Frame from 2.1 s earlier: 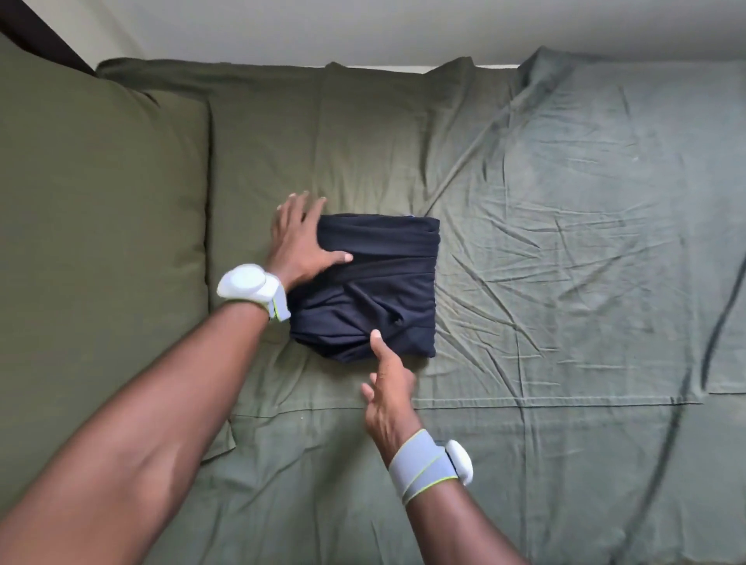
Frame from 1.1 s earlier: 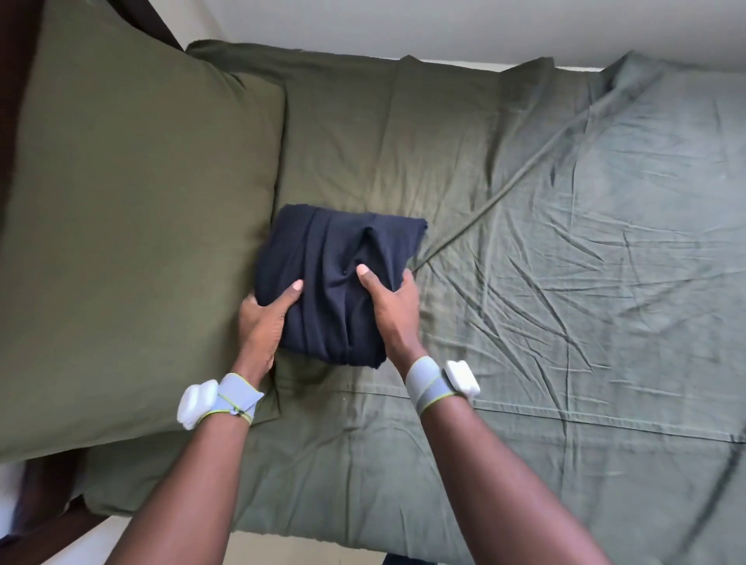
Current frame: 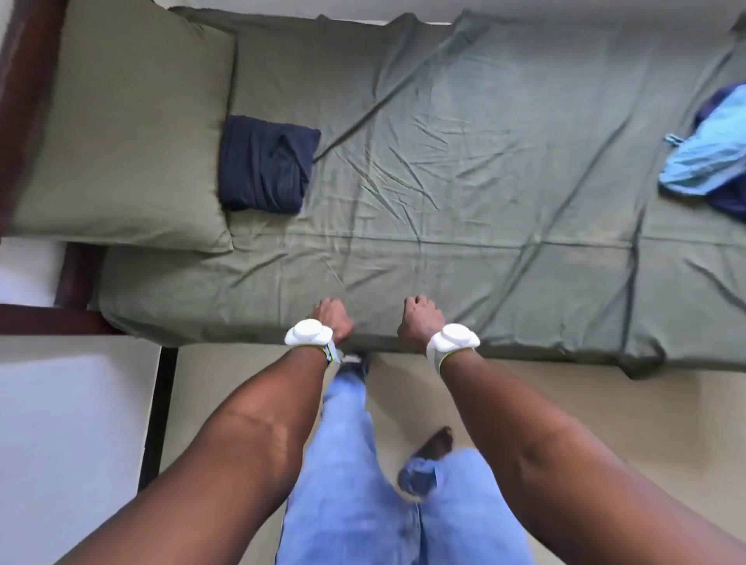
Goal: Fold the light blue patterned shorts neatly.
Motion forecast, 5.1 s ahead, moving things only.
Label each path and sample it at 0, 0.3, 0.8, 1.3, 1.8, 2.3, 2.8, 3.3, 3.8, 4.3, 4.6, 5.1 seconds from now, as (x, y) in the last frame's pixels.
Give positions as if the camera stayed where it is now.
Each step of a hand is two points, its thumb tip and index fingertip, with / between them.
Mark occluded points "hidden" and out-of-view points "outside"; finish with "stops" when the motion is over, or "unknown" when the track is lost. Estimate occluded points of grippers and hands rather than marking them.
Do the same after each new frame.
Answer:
light blue patterned shorts: (713, 149) (713, 149) (713, 149) (713, 149) (713, 149) (729, 144) (743, 135) outside outside (700, 165) (712, 172) (660, 185)
left hand: (348, 321)/(340, 317) (420, 397)/(416, 392) (502, 339)/(493, 340) (612, 265)/(601, 271) outside outside/(745, 160) outside outside outside outside outside outside
right hand: (404, 326)/(409, 309) (499, 390)/(498, 381) (588, 339)/(580, 332) (733, 270)/(712, 270) outside outside outside outside outside outside outside outside

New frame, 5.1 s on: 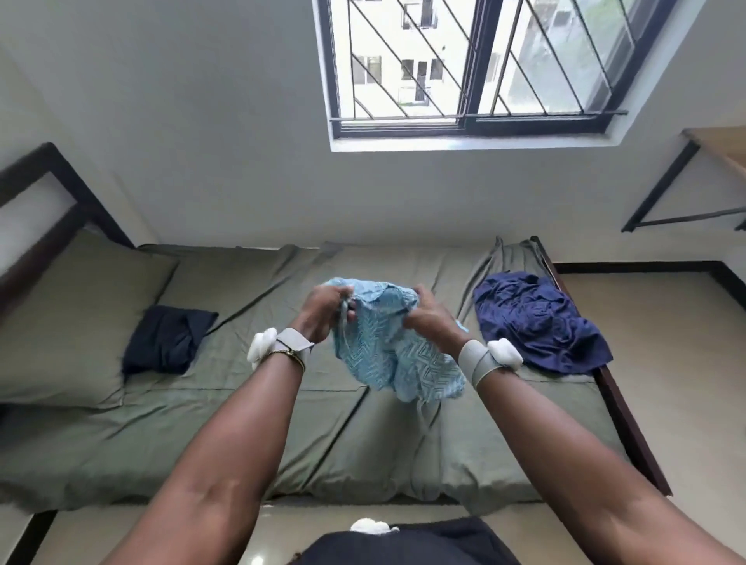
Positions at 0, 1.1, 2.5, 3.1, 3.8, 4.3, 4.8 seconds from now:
light blue patterned shorts: (388, 340) (352, 321) (306, 297) (373, 279) (345, 326) (312, 358) (327, 364)
left hand: (346, 293)/(347, 294) (195, 249)/(196, 254) (197, 253)/(203, 257) (371, 204)/(367, 209) (273, 279)/(278, 276) (219, 323)/(226, 319) (257, 373)/(254, 360)
right hand: (404, 321)/(400, 305) (361, 287)/(362, 293) (364, 277)/(363, 287) (461, 242)/(476, 249) (251, 354)/(254, 354) (187, 394)/(189, 396) (290, 392)/(299, 382)

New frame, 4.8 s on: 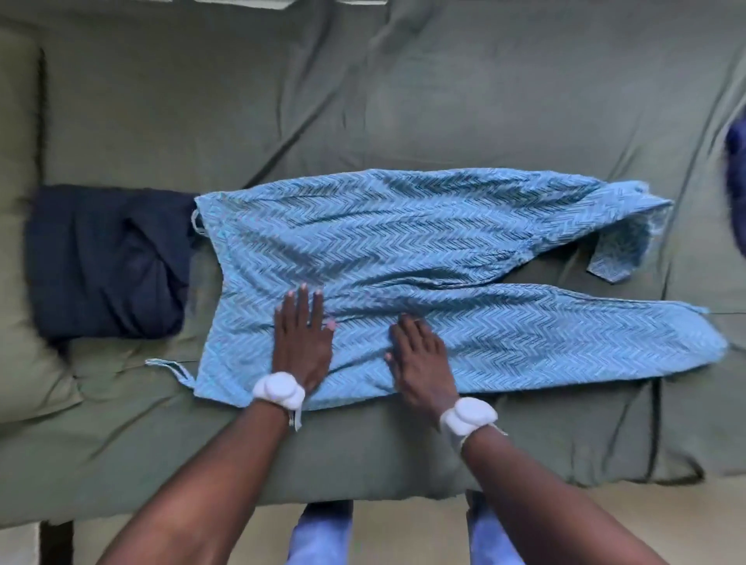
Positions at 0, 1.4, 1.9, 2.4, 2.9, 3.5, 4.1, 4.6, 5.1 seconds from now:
light blue patterned shorts: (437, 285) (448, 295) (460, 299) (453, 294) (457, 289) (454, 293) (462, 297) (459, 296) (498, 297)
left hand: (323, 322)/(307, 292) (521, 324)/(516, 289) (556, 293)/(546, 289) (556, 316)/(549, 291) (566, 317)/(529, 274) (546, 294)/(542, 273) (555, 304)/(591, 272) (591, 294)/(591, 266) (568, 201)/(554, 200)
right hand: (396, 358)/(402, 331) (706, 345)/(699, 342) (691, 379)/(678, 356) (706, 369)/(705, 378) (606, 269)/(632, 274) outside (701, 315)/(707, 319) (696, 260)/(719, 269) outside

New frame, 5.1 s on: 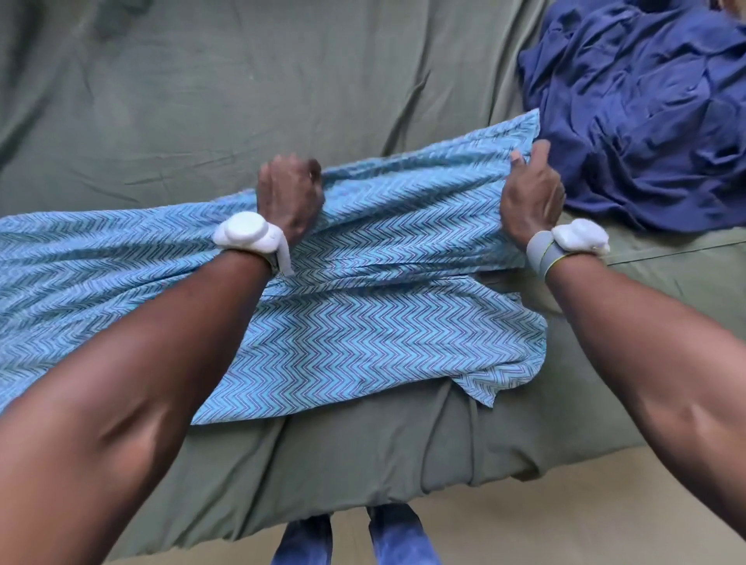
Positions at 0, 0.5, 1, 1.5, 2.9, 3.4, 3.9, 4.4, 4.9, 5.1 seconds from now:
light blue patterned shorts: (256, 297) (234, 299) (229, 307) (236, 306) (210, 305) (156, 307) (141, 264) (199, 245) (242, 236) (246, 238)
left hand: (318, 172)/(314, 174) (359, 275)/(339, 240) (372, 327)/(349, 292) (353, 366)/(334, 329) (3, 467)/(17, 444) outside outside (65, 277)/(74, 250) (195, 270)/(184, 229) (259, 260)/(251, 224)
right hand: (524, 153)/(537, 156) (495, 240)/(512, 254) (533, 291)/(536, 321) (567, 305)/(552, 322) (116, 467)/(113, 445) (164, 422)/(153, 400) (174, 228)/(171, 221) (189, 272)/(192, 245) (206, 273)/(245, 235) (287, 284)/(295, 261)

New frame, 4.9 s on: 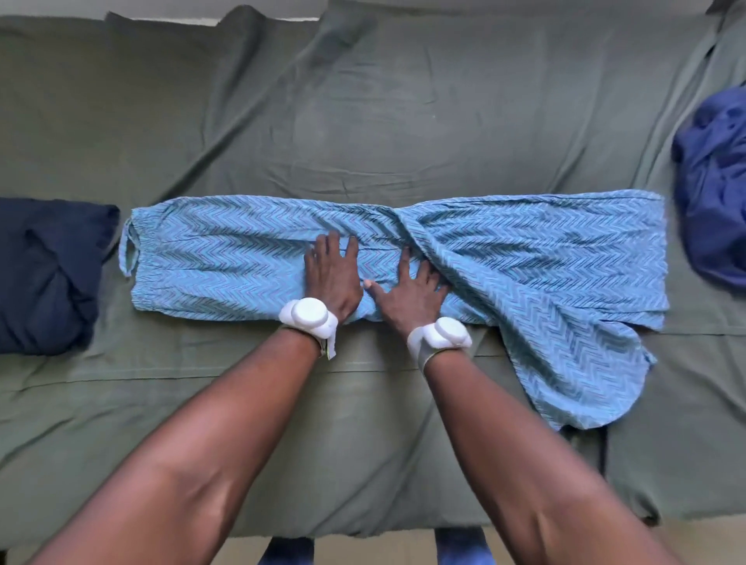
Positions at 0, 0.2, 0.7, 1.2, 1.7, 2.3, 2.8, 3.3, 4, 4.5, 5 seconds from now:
light blue patterned shorts: (408, 256) (411, 258) (425, 266) (425, 260) (428, 262) (412, 265) (402, 265) (419, 267) (401, 267) (361, 264) (353, 265)
left hand: (362, 280)/(356, 242) (418, 280)/(411, 246) (428, 272)/(440, 222) (484, 223)/(480, 207) (505, 249)/(490, 222) (517, 268)/(504, 240) (504, 266)/(490, 255) (547, 286)/(546, 255) (474, 218)/(491, 235) (436, 260)/(424, 232) (432, 282)/(432, 248)
right hand: (371, 284)/(404, 255) (445, 307)/(449, 287) (610, 282)/(650, 257) (653, 243)/(660, 242) (645, 230)/(668, 250) (622, 270)/(609, 263) (649, 263)/(658, 263) (613, 266)/(649, 276) (527, 256)/(527, 234) (522, 294)/(547, 290) (507, 271)/(513, 264)

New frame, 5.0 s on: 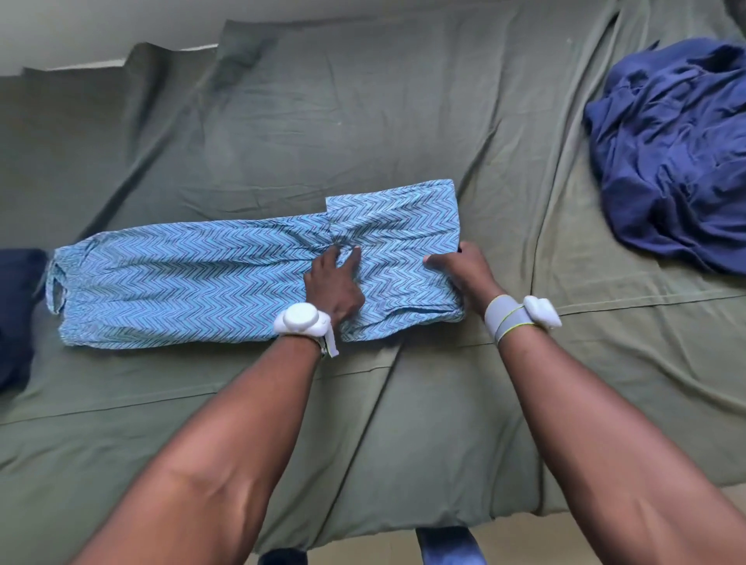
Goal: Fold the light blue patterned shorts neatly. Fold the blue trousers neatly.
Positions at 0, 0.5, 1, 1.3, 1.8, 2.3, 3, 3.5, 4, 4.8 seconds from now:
light blue patterned shorts: (268, 277) (77, 291) (108, 292) (123, 296) outside outside outside outside outside outside
left hand: (355, 284)/(354, 250) (207, 237)/(225, 253) (209, 284)/(200, 258) (234, 311)/(235, 274) (99, 262)/(126, 280) (22, 252)/(13, 239) (68, 308)/(78, 298) outside outside outside
right hand: (420, 264)/(432, 257) (222, 270)/(236, 255) (285, 279)/(312, 275) (278, 278)/(298, 275) (88, 263)/(114, 248) (56, 314)/(96, 307) (71, 328)/(91, 322) outside outside/(38, 294) outside

